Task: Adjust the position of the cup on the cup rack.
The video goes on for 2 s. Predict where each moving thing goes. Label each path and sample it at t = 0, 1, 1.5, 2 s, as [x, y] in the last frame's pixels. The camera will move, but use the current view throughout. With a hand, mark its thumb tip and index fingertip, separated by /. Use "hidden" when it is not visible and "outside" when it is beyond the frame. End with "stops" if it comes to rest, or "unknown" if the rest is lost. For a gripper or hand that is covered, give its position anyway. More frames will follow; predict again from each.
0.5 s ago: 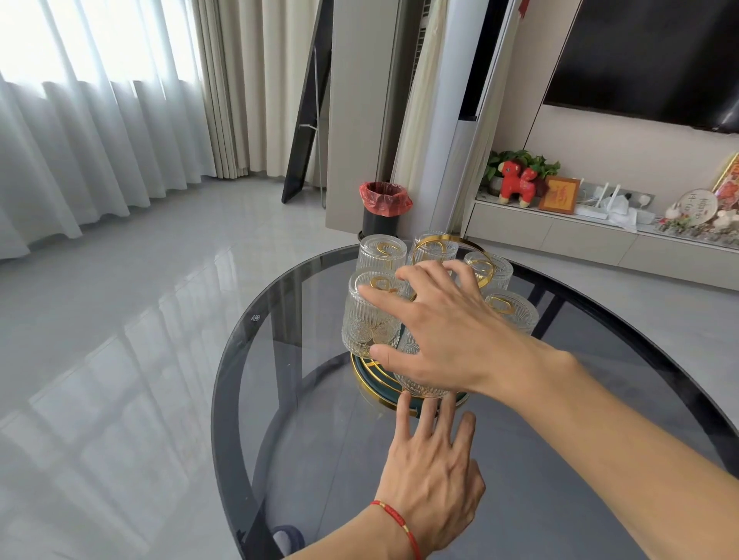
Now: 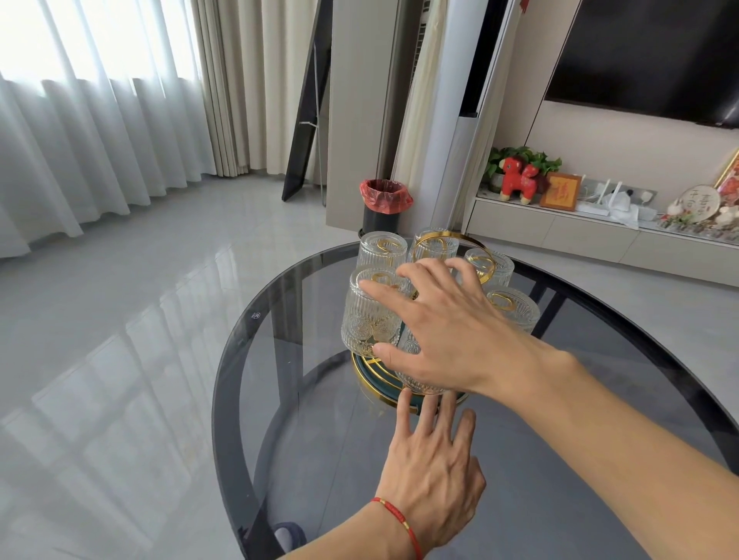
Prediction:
right hand: [375, 340]/[367, 276] [443, 367]/[433, 301] [454, 369]/[431, 310] [462, 371]/[430, 312]

